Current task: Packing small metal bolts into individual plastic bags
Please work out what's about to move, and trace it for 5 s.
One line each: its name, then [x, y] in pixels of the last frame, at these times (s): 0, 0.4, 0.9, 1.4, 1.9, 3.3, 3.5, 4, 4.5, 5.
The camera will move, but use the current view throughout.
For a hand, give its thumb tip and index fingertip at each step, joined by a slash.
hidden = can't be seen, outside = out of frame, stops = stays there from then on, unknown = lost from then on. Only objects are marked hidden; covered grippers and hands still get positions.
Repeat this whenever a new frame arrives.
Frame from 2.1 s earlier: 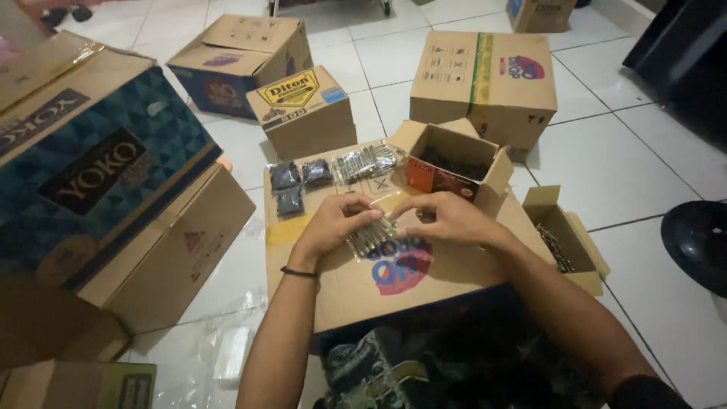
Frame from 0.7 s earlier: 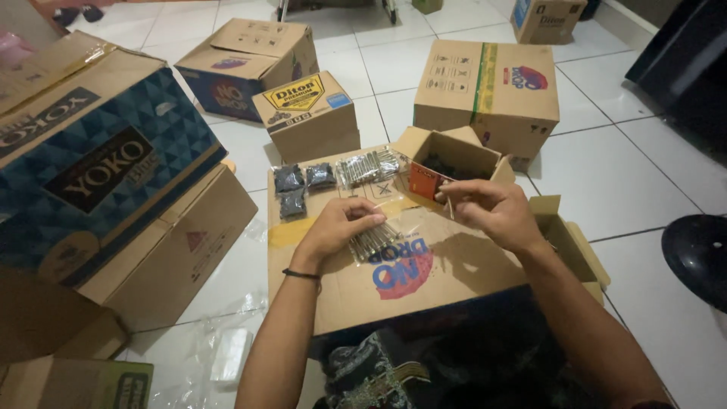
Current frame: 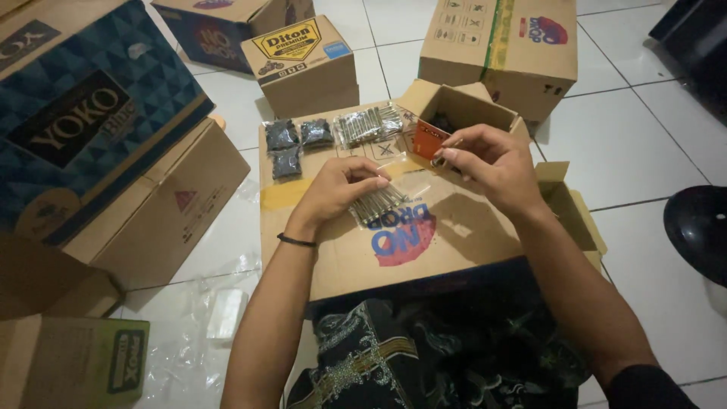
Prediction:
clear plastic bag of silver bolts: [379, 202] [378, 203] [378, 200] [377, 201] [374, 203] [345, 204] [333, 156] [350, 236] [359, 225] [371, 215]
small metal bolt: [438, 160] [412, 172] [417, 165] [389, 173] hidden hidden hidden hidden hidden hidden
left hand: [387, 185]/[389, 175] [390, 188]/[393, 176] [387, 185]/[391, 171] [387, 183]/[390, 171] [386, 183]/[390, 173] [364, 183]/[365, 182] [351, 129]/[350, 132] [368, 217]/[371, 212] [380, 208]/[382, 200] [382, 195]/[381, 193]
right hand: [444, 152]/[444, 138] [421, 177]/[422, 163] [428, 162]/[432, 150] [405, 174]/[400, 172] [418, 179]/[412, 177] [419, 184]/[438, 192] [376, 148]/[388, 157] [440, 207]/[462, 217] [496, 201]/[509, 211] [566, 210]/[568, 216]

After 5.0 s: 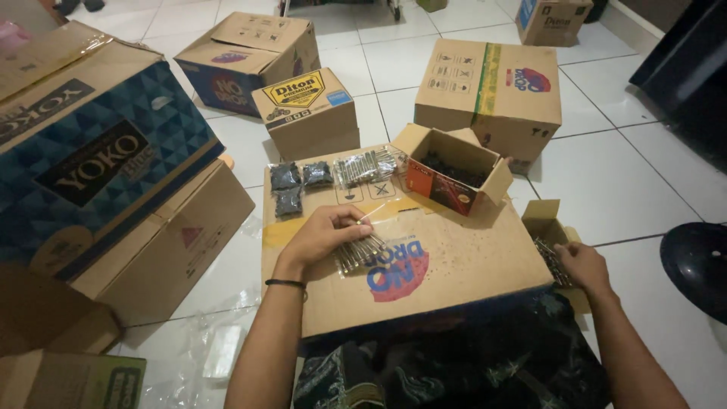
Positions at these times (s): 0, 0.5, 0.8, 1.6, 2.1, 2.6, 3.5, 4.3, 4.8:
clear plastic bag of silver bolts: [361, 251] [351, 252] [341, 262] [351, 286] [372, 243] [369, 242] stops
left hand: [371, 232]/[370, 230] [365, 232]/[367, 223] [354, 242]/[356, 232] [364, 274]/[367, 263] [387, 221]/[389, 215] [384, 223]/[381, 223] [383, 225]/[382, 225] [379, 228]/[378, 227] [379, 229]/[383, 219]
right hand: [556, 246]/[559, 252] [467, 285]/[469, 283] [456, 268]/[440, 243] [379, 189]/[343, 193] [433, 297]/[413, 251] [640, 264]/[589, 185] [541, 293]/[538, 236] [538, 275]/[544, 276] [537, 272]/[548, 273]

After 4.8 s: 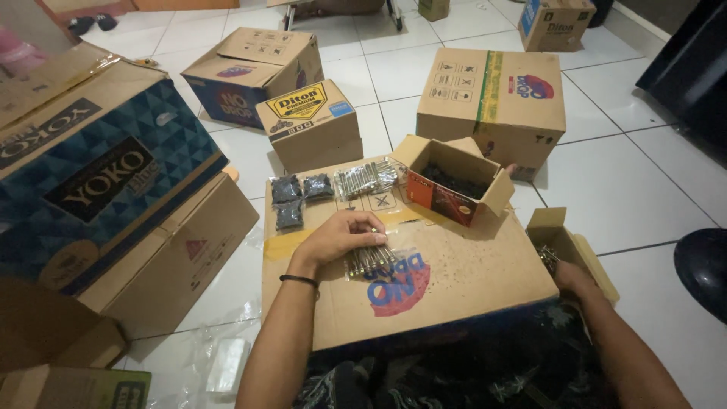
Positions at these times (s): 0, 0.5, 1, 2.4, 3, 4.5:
clear plastic bag of silver bolts: [370, 258] [374, 266] [379, 261] [383, 252] [382, 250] [383, 234]
small metal bolt: hidden hidden [500, 244] [638, 164] hidden [444, 245]
left hand: [385, 241]/[389, 231] [392, 246]/[395, 235] [391, 242]/[393, 237] [385, 234]/[392, 227] [384, 235]/[392, 221] [386, 227]/[385, 205]
right hand: [548, 283]/[559, 284] [566, 268]/[568, 264] [507, 248]/[504, 234] [617, 185]/[619, 179] [519, 188]/[508, 178] [454, 243]/[450, 227]

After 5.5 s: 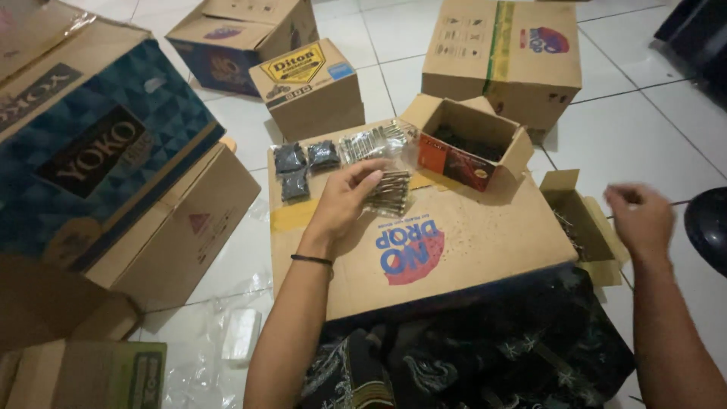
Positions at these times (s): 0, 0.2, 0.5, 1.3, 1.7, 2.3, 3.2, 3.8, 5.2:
clear plastic bag of silver bolts: [387, 191] [383, 185] [383, 183] [390, 192] [392, 197] [397, 198] [392, 188] [399, 163] [378, 170]
left hand: [380, 177]/[390, 166] [376, 174]/[385, 160] [376, 172]/[379, 150] [381, 188]/[374, 174] [382, 180]/[377, 171] [379, 170]/[379, 160] [375, 175]/[374, 158] [336, 154]/[345, 156] [395, 151]/[401, 125]
right hand: [606, 196]/[607, 192] [530, 175]/[528, 169] [386, 170]/[383, 163] [396, 173]/[390, 169] [397, 172]/[389, 172] [390, 175]/[382, 158] [396, 182]/[392, 177] [405, 166]/[401, 150] [387, 188]/[382, 173]

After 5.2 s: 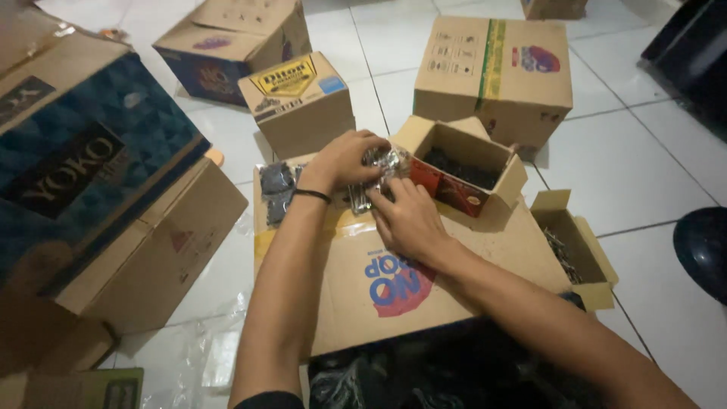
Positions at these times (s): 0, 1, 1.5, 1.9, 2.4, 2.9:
left hand: [383, 175]/[391, 148] [177, 344]/[163, 345] [280, 333]/[273, 318] [227, 361]/[224, 350] [240, 313]/[222, 311] [254, 365]/[234, 340]
right hand: [374, 214]/[370, 198] [355, 216]/[351, 185] [362, 215]/[357, 183] stops

